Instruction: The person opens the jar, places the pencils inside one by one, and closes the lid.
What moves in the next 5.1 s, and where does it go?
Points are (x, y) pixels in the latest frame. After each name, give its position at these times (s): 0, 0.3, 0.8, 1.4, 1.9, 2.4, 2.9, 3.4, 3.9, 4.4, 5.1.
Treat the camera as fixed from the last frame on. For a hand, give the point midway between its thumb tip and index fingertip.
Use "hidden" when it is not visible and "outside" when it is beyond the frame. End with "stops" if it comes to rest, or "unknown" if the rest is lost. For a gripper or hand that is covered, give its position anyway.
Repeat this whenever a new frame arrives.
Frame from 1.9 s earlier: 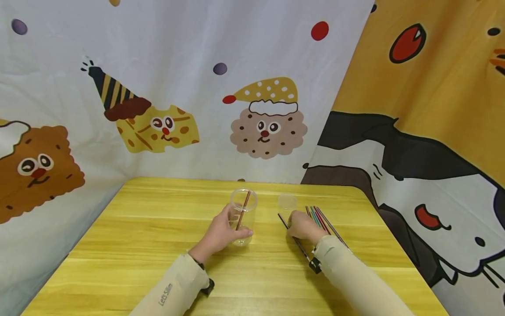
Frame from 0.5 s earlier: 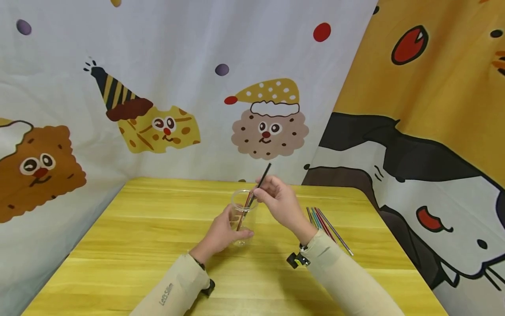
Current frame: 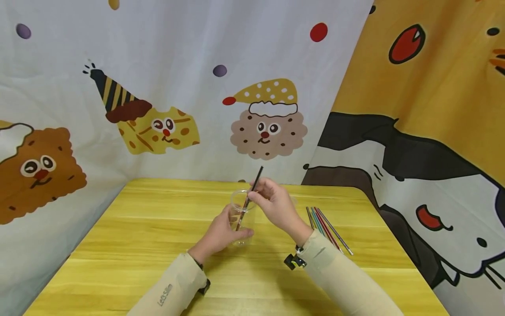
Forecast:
dark brown pencil: (252, 193) (253, 192) (251, 193) (248, 197) (245, 202) (245, 209) (243, 215) stops
right hand: (250, 190) (258, 177) (256, 179) (251, 183) (247, 185) (245, 189) (243, 192) (242, 193) stops

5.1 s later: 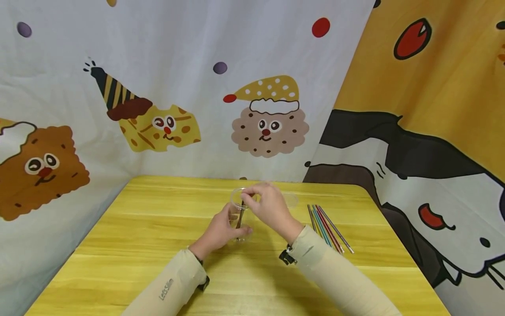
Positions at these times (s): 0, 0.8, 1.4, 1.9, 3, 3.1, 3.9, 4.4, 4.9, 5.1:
black pencil: (313, 225) (313, 225) (313, 225) (314, 230) (303, 236) (299, 236) (281, 217) (291, 164) (258, 178) (254, 183)
right hand: (242, 195) (243, 194) (302, 205) (310, 224) (303, 236) (298, 236) (282, 218) (284, 165) (253, 181) (251, 184)

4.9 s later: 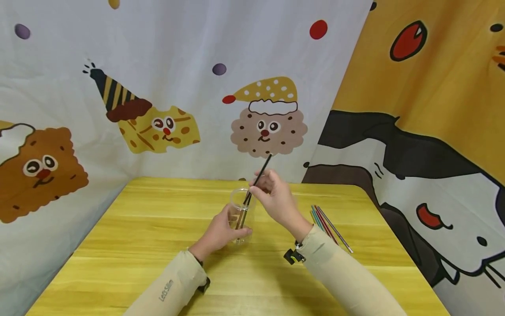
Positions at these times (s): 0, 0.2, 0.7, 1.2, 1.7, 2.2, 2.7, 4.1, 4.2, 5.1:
black pencil: (258, 178) (254, 183) (253, 185) (248, 203) (247, 215) stops
right hand: (253, 182) (250, 185) (249, 188) (249, 187) (249, 188) (247, 190) (249, 189) (250, 189) (250, 189) (284, 191)

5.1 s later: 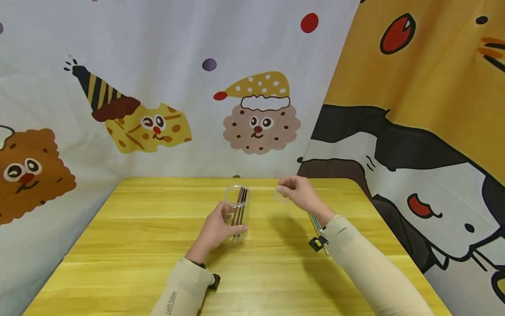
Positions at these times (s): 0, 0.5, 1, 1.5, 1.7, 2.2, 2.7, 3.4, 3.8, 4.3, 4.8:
yellow pencil: (313, 224) (313, 224) (313, 231) (313, 231) (313, 231) (309, 232) (293, 240) (275, 184) (261, 173) (243, 191) (234, 197)
right hand: (279, 187) (311, 215) (310, 221) (309, 222) (310, 222) (308, 225) (296, 234) (282, 179) (268, 171) (245, 191) (237, 196)

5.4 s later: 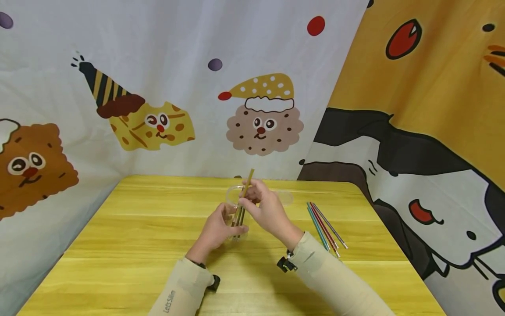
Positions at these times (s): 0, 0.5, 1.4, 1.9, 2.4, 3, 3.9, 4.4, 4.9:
yellow pencil: (245, 193) (245, 193) (241, 202) (238, 210) stops
right hand: (241, 192) (241, 192) (241, 188) (240, 191) (239, 200) (238, 202) (243, 201) stops

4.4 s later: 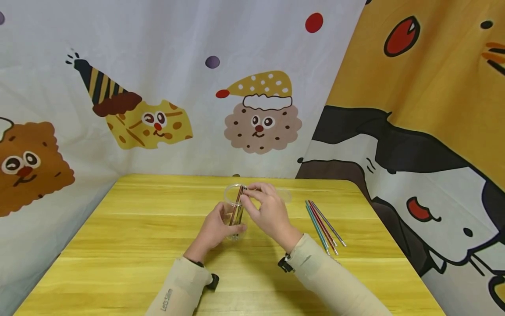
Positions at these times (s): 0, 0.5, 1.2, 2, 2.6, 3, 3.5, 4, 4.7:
right hand: (244, 195) (243, 196) (245, 191) (320, 198) (330, 214) (327, 215) (324, 217) stops

